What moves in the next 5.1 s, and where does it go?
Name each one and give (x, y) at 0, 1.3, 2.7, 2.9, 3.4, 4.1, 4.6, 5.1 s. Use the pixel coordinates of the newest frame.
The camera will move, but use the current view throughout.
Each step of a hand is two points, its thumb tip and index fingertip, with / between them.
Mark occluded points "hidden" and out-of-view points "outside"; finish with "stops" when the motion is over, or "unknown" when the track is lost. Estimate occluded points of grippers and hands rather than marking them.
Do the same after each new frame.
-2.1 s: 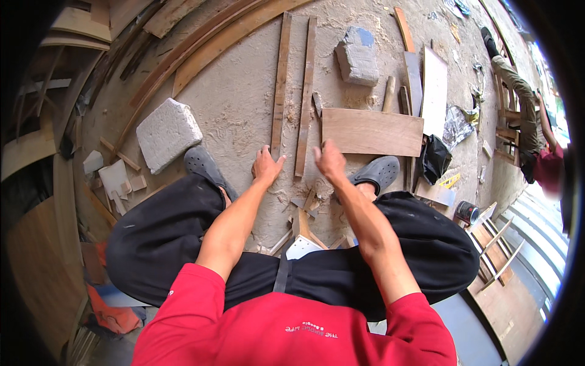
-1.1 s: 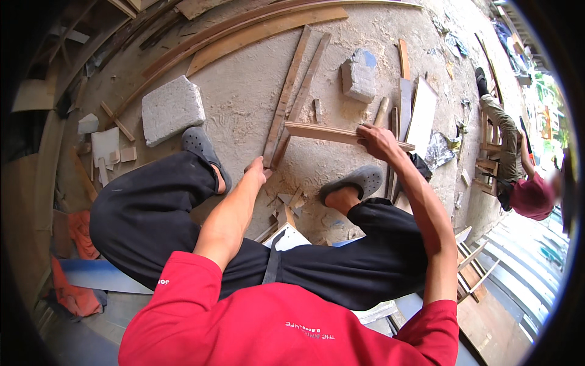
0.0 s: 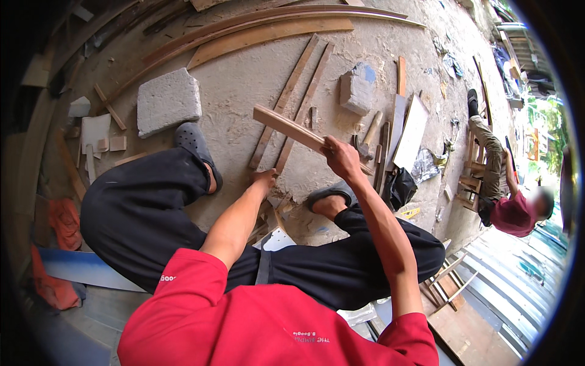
rectangular plywood board: (311, 140) (288, 134) (287, 134) (287, 134) (288, 136) (290, 137) (300, 140) (304, 142)
long narrow wooden strip: (282, 100) (285, 88) (283, 96) (283, 96) (285, 97) (287, 92) (294, 96) (299, 92)
left hand: (273, 168)/(271, 173) (263, 155)/(251, 146) (249, 158)/(250, 165) (250, 158)/(250, 166) (248, 158)/(252, 167) (263, 164)/(255, 146) (274, 166)/(268, 149) (283, 160)/(280, 153)
right hand: (322, 148)/(326, 144) (305, 142)/(298, 136) (302, 141)/(296, 135) (302, 141)/(296, 136) (303, 144)/(296, 137) (306, 145)/(299, 140) (317, 149)/(309, 143) (317, 148)/(314, 146)

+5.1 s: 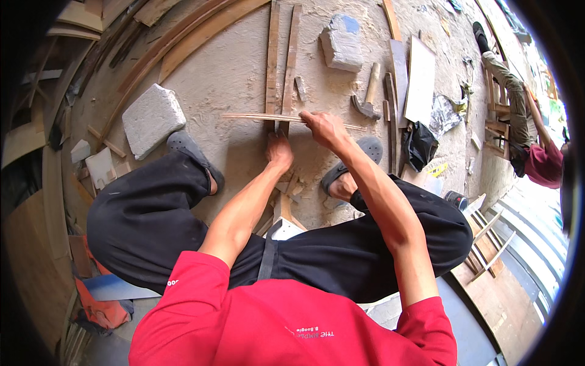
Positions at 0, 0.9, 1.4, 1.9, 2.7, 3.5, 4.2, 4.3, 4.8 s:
left hand: (283, 140)/(277, 133) (298, 143)/(283, 126) (298, 147)/(284, 127) (294, 147)/(283, 128) (267, 152)/(260, 147) (286, 166)/(281, 153) (264, 145)/(257, 139) (265, 146)/(257, 141) (273, 149)/(259, 142)

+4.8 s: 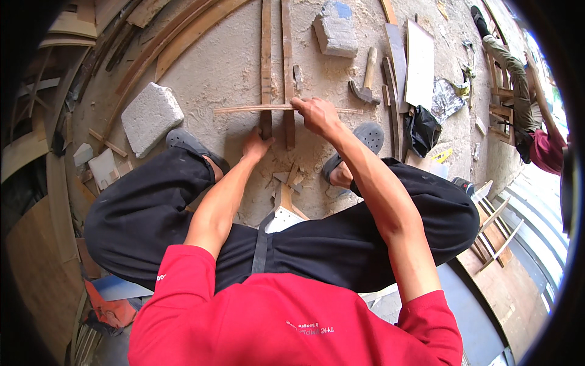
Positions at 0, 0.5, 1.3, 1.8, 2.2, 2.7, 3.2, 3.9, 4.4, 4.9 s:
rectangular plywood board: (286, 108) (288, 110) (306, 100) (300, 103) (286, 112) stops
long narrow wooden strip: (266, 64) (265, 64) (277, 62) (277, 64) (277, 65) (278, 65) (276, 64) stops
left hand: (274, 140)/(260, 133) (275, 142)/(262, 134) (284, 143)/(273, 136) (285, 142)/(275, 135) (283, 143)/(273, 138) (290, 155)/(285, 129) (290, 151)/(285, 125) (287, 150)/(299, 134) (289, 149)/(298, 131) (290, 149)/(295, 130)
right hand: (307, 111)/(296, 105) (308, 113)/(298, 108) (322, 107)/(319, 104) (317, 109)/(314, 105) (302, 113)/(298, 110) stops

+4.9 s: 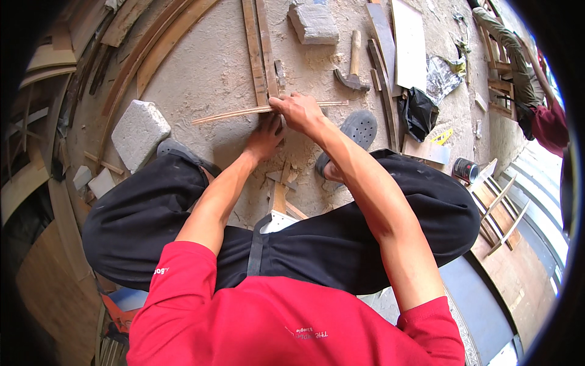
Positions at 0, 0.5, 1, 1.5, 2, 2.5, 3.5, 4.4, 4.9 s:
left hand: (281, 147)/(284, 127) (282, 145)/(285, 126) (275, 141)/(285, 127) (251, 123)/(248, 105) (254, 115)/(255, 108) (252, 118)/(254, 111) (252, 121)/(255, 115) (251, 123)/(255, 115) (249, 126)/(255, 114)
right hand: (284, 111)/(277, 106) (285, 109)/(280, 107) (284, 110)/(279, 107) (283, 107)/(276, 104) (276, 115)/(275, 108) (353, 97)/(355, 98) (338, 86)/(338, 83) (266, 105)/(268, 105) (283, 109)/(285, 105)

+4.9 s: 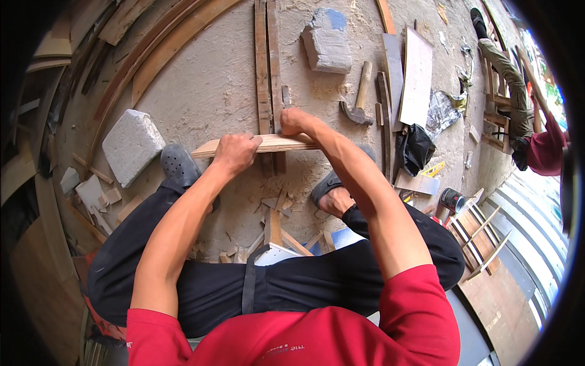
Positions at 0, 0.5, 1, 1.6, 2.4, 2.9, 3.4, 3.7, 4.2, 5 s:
left hand: (250, 153)/(257, 141) (253, 146)/(254, 145) (250, 149)/(250, 147) (254, 148)/(255, 146) (249, 152)/(257, 140) (250, 152)/(257, 141) (254, 146)/(255, 144) (250, 151)/(256, 143) (251, 150)/(254, 143) (259, 145)/(260, 142)
right hand: (283, 133)/(285, 128) (291, 124)/(291, 127) (285, 130)/(282, 131) (279, 128)/(283, 128) (280, 124)/(282, 124) (264, 129)/(265, 125) (272, 131)/(273, 128) (272, 129)/(273, 129) (277, 129)/(277, 128) (292, 145)/(303, 139)

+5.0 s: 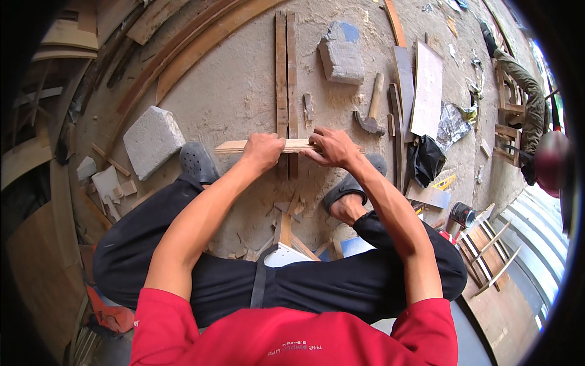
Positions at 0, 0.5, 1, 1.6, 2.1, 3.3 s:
right hand: (306, 149)/(316, 144) (304, 154)/(315, 147) (304, 134)/(302, 134) (298, 134)/(299, 135) (297, 140)/(299, 138) (315, 129)/(311, 131)

